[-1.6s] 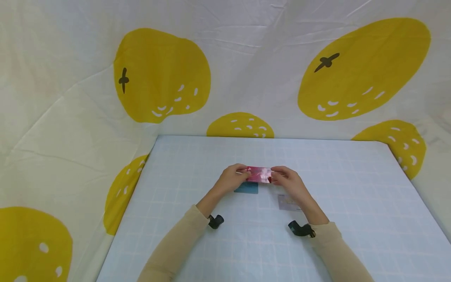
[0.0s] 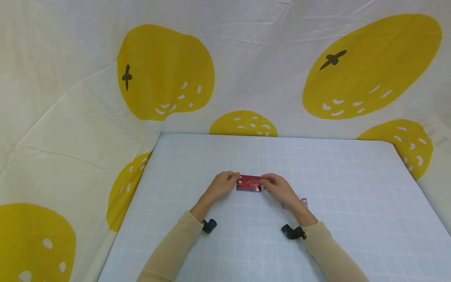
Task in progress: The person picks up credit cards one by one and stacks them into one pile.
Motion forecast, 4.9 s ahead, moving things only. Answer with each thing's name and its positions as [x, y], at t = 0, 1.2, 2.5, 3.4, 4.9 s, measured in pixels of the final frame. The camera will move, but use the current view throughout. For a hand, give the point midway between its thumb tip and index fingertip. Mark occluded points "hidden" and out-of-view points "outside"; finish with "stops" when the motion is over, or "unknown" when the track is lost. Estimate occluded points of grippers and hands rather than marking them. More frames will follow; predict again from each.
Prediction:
left hand: [238, 176] [238, 178] [253, 192] [287, 201] [286, 203]
right hand: [261, 180] [260, 181] [279, 182] [303, 192] [306, 203]

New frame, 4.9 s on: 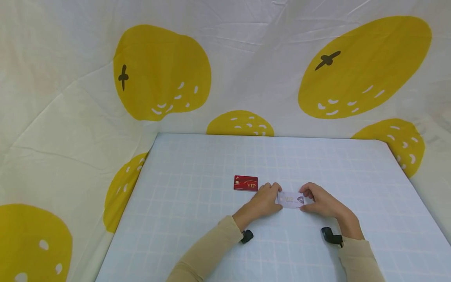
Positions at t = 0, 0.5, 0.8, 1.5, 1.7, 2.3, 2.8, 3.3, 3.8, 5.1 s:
pale lavender card: [291, 200] [291, 199] [290, 197] [290, 194] [286, 193] [270, 185] [253, 181] [246, 180] stops
left hand: [282, 202] [282, 200] [282, 199] [282, 196] [279, 193] [260, 185] [243, 177] [234, 176] stops
right hand: [302, 202] [301, 199] [302, 193] [302, 189] [299, 188] [284, 182] [267, 177] [259, 178] stops

